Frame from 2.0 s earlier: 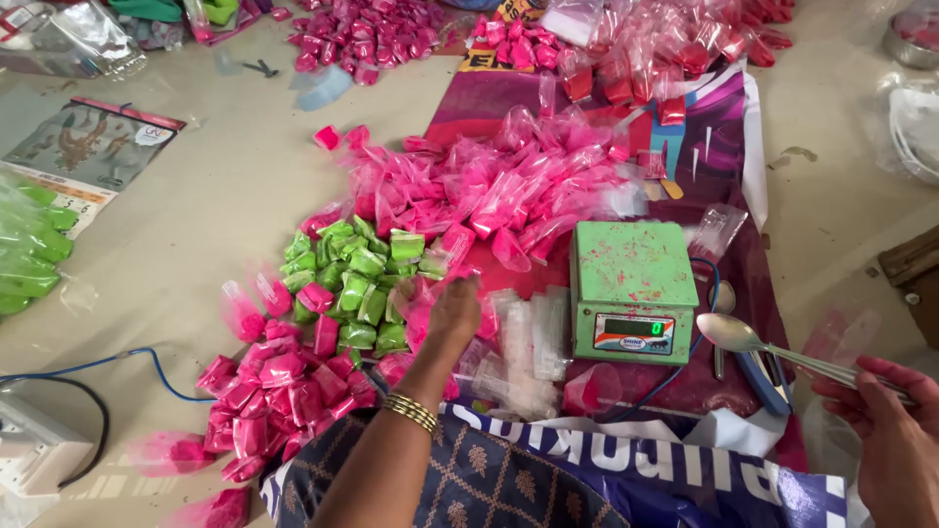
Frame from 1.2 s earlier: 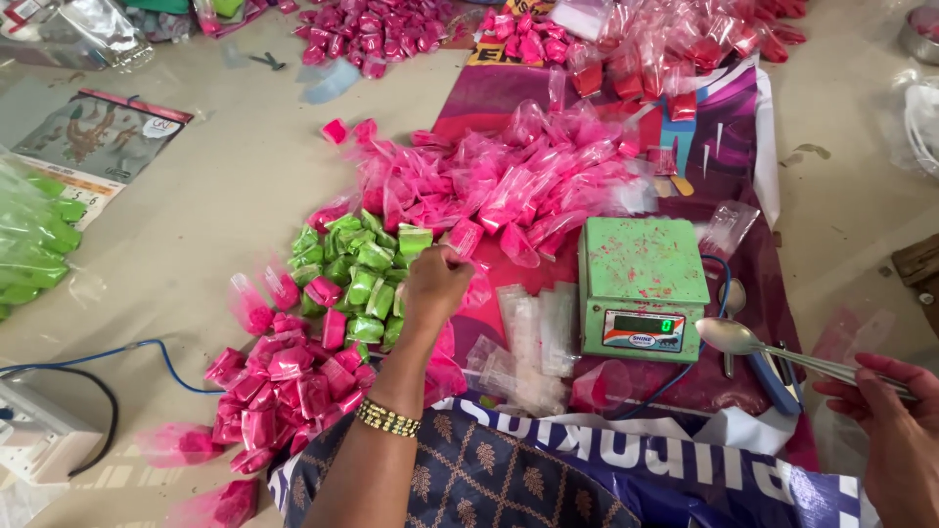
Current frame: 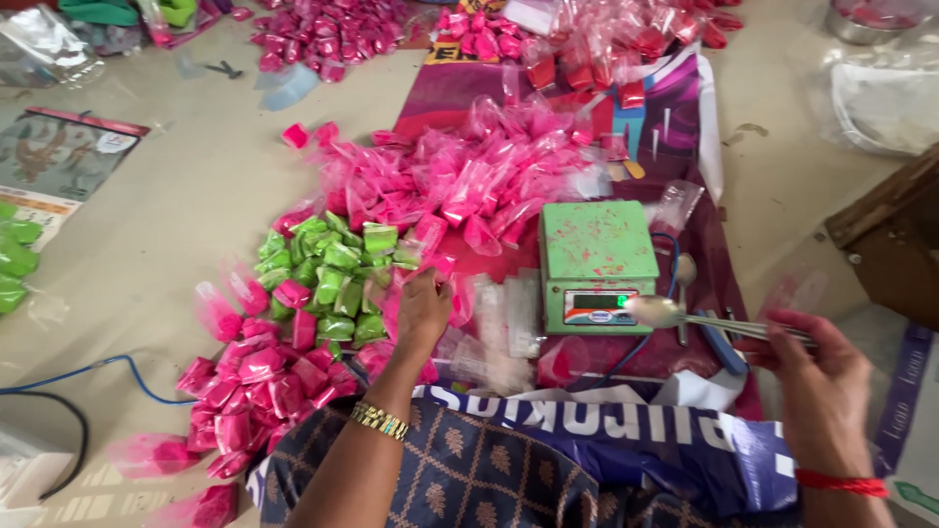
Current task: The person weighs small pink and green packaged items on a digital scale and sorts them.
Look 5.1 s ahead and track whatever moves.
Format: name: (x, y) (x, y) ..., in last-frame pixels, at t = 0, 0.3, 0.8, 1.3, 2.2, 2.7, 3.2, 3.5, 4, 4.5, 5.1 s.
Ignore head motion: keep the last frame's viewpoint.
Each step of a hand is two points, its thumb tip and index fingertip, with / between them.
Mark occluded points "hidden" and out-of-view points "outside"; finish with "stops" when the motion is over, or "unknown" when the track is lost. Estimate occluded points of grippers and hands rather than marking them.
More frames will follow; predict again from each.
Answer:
large steel spoon: (701, 320) (633, 343) (586, 361) (587, 371) (608, 368) (579, 347) (527, 339) (526, 340) (479, 344) (627, 302) (729, 292)
clear pouch filled with pink powder: (458, 301) (480, 321) (478, 319) (463, 334) (472, 338) (474, 336) (481, 337) (481, 341) (489, 342) (498, 311) (586, 236)
open pouch with a little pink powder: (560, 361) (560, 361) (560, 361) (538, 376) stops
left hand: (448, 283)/(443, 283) (476, 304)/(471, 304) (482, 324)/(469, 309) (530, 387)/(521, 365) (463, 321)/(458, 326) (469, 340)/(469, 317) (479, 339)/(479, 316) (479, 341)/(479, 316) (478, 339)/(484, 314) (492, 314)/(497, 283) (585, 212)/(582, 192)
right hand: (774, 329)/(770, 315) (667, 340)/(665, 323) (592, 359)/(584, 344) (614, 362)/(610, 357) (657, 369)/(651, 362) (647, 359)/(639, 349) (580, 337)/(572, 331) (574, 336)/(566, 330) (502, 372)/(486, 344) (675, 335)/(670, 314) (786, 324)/(780, 311)

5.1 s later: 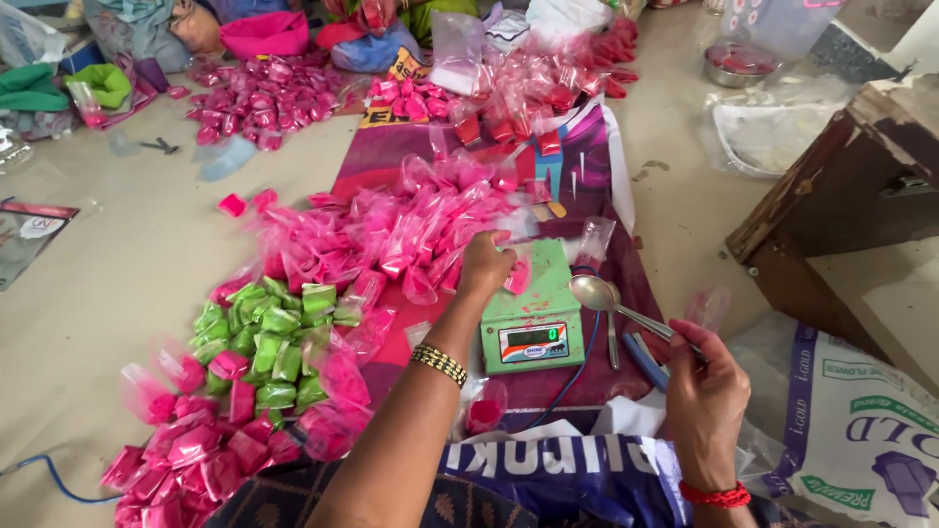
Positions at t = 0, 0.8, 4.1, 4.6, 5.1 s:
large steel spoon: (628, 312) (643, 309) hidden hidden (697, 356)
left hand: (510, 253)/(506, 234) (442, 346)/(444, 343) (523, 230)/(512, 253) (523, 230)/(509, 251) (511, 232)/(495, 252)
right hand: (675, 336)/(670, 325) (696, 339)/(692, 330) unknown

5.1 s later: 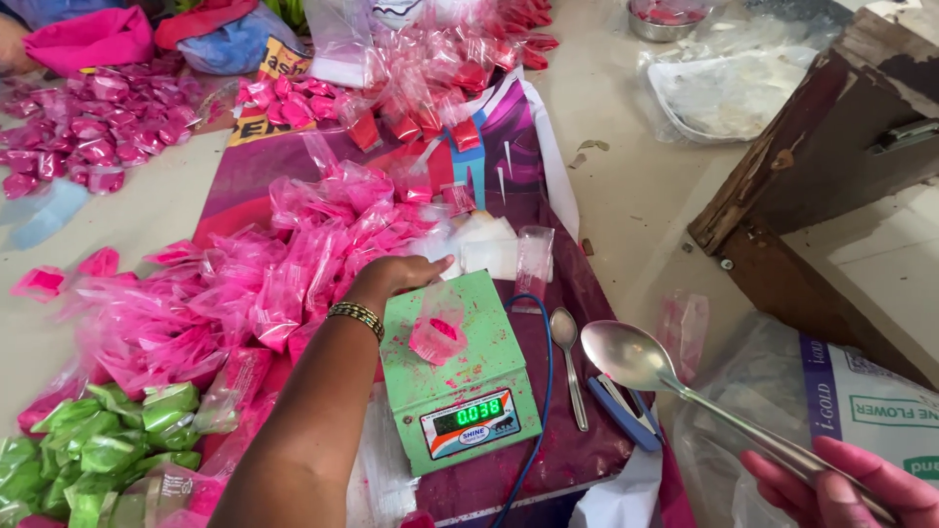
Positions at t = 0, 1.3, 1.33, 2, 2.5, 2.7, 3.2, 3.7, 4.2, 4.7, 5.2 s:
large steel spoon: (710, 406) (689, 433) (687, 436) outside outside outside outside outside outside outside (537, 379)
open pouch with a little pink powder: (418, 521) (418, 521) (418, 521) outside outside outside outside outside outside outside outside
left hand: (453, 261)/(439, 284) outside/(315, 518) outside/(315, 517) outside outside outside outside outside outside outside outside
right hand: (838, 480)/(822, 448) (769, 467)/(765, 447) (763, 468)/(761, 449) outside outside outside outside outside outside outside (629, 397)/(630, 381)

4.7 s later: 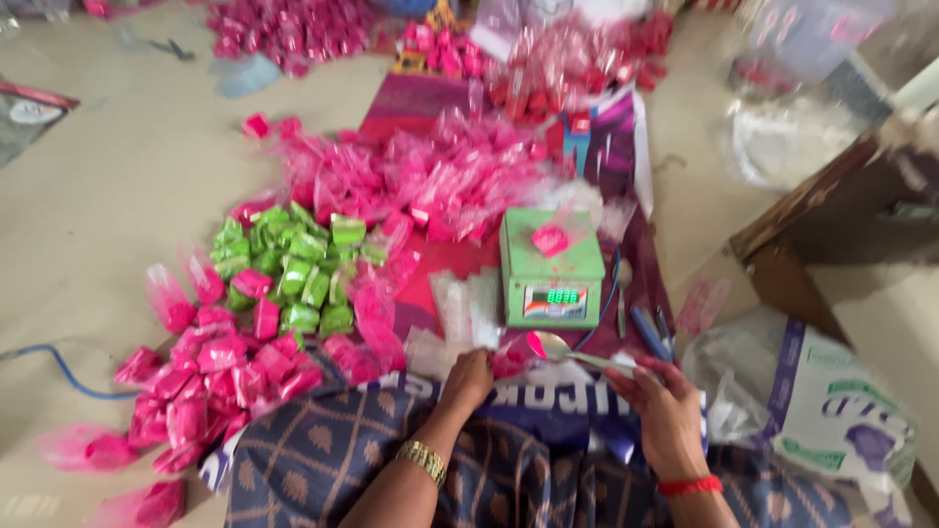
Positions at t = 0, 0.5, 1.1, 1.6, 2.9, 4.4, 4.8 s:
large steel spoon: (587, 358) (645, 236) (592, 224) (651, 239) (538, 349) (574, 355) (599, 321)
right hand: (642, 369)/(639, 361) (699, 249)/(700, 245) (607, 241)/(608, 234) (696, 256)/(705, 244) (552, 344)/(553, 331) (614, 352)/(611, 349) (665, 335)/(662, 328)

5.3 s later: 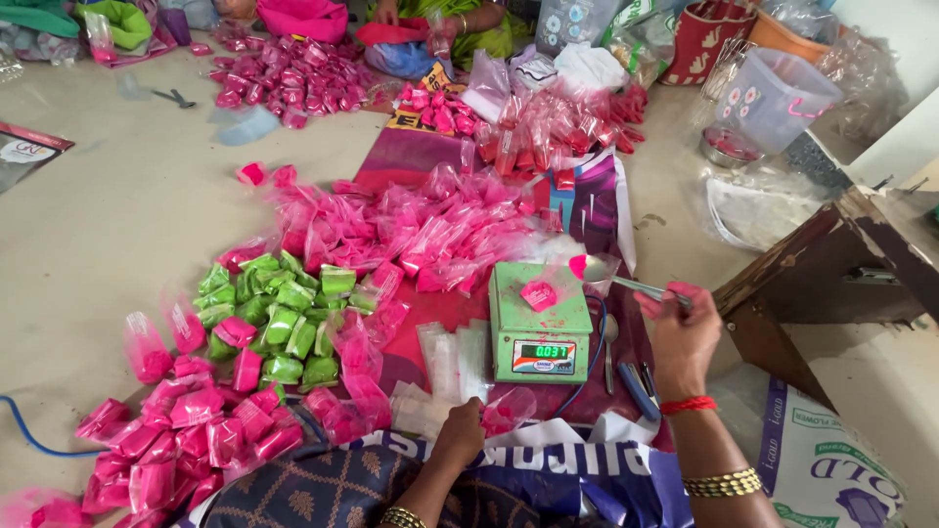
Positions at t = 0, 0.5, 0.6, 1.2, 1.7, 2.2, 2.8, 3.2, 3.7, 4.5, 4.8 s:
large steel spoon: (624, 282) (591, 289) (591, 290) (679, 327) (583, 373) (650, 342) (654, 342) (646, 345) stops
clear pouch filled with pink powder: (540, 293) (540, 293) (540, 293) (540, 293) (540, 293) (552, 289) (498, 304) (400, 349) (417, 349) stops
open pouch with a little pink powder: (502, 415) (504, 414) (502, 416) (504, 412) (503, 406) (521, 404) stops
left hand: (480, 426)/(478, 409) (477, 426)/(479, 408) (476, 424)/(479, 408) (477, 419)/(481, 404) (483, 415)/(481, 408) (565, 312)/(566, 281) (498, 284)/(496, 283) (389, 350)/(386, 355) (384, 328)/(376, 323) (407, 266)/(402, 257) (410, 294)/(403, 289)
right hand: (668, 292)/(669, 287) (607, 311)/(603, 296) (612, 312)/(609, 298) (727, 365)/(725, 356) (625, 365)/(623, 352) (702, 357)/(701, 347) (708, 360)/(709, 359) (698, 357)/(696, 352) stops

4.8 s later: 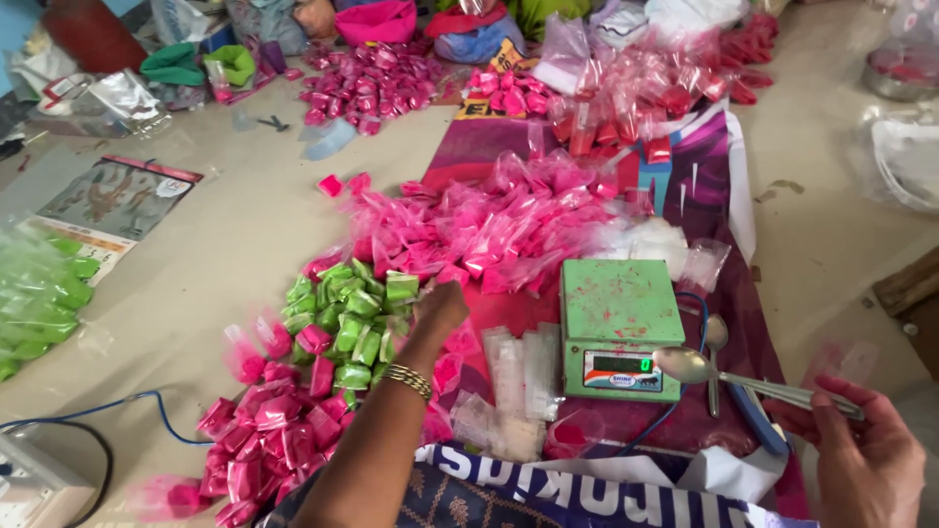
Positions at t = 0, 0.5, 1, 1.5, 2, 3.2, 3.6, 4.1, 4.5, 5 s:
large steel spoon: (737, 380) (743, 375) (744, 375) (764, 379) (804, 381) (766, 368) (774, 362) (776, 357) (763, 353) (743, 360)
clear pouch filled with pink powder: (462, 337) (483, 329) (494, 324) (576, 296) (616, 286) (611, 279) (611, 279) (616, 281) (542, 279) (506, 272)
left hand: (459, 304)/(454, 298) (480, 301)/(472, 295) (494, 297)/(484, 306) (558, 255)/(565, 262) (589, 253)/(600, 262) (528, 406)/(524, 399) (529, 408)/(526, 402) (593, 287)/(623, 252) (530, 257)/(533, 260) (447, 309)/(437, 299)
right hand: (822, 395)/(818, 387) (826, 392)/(825, 381) (824, 391)/(824, 378) (856, 396)/(851, 380) (902, 406)/(893, 389) (842, 385)/(842, 371) (860, 386)/(859, 371) (860, 382)/(864, 368) (849, 375)/(848, 367) (820, 371)/(822, 370)

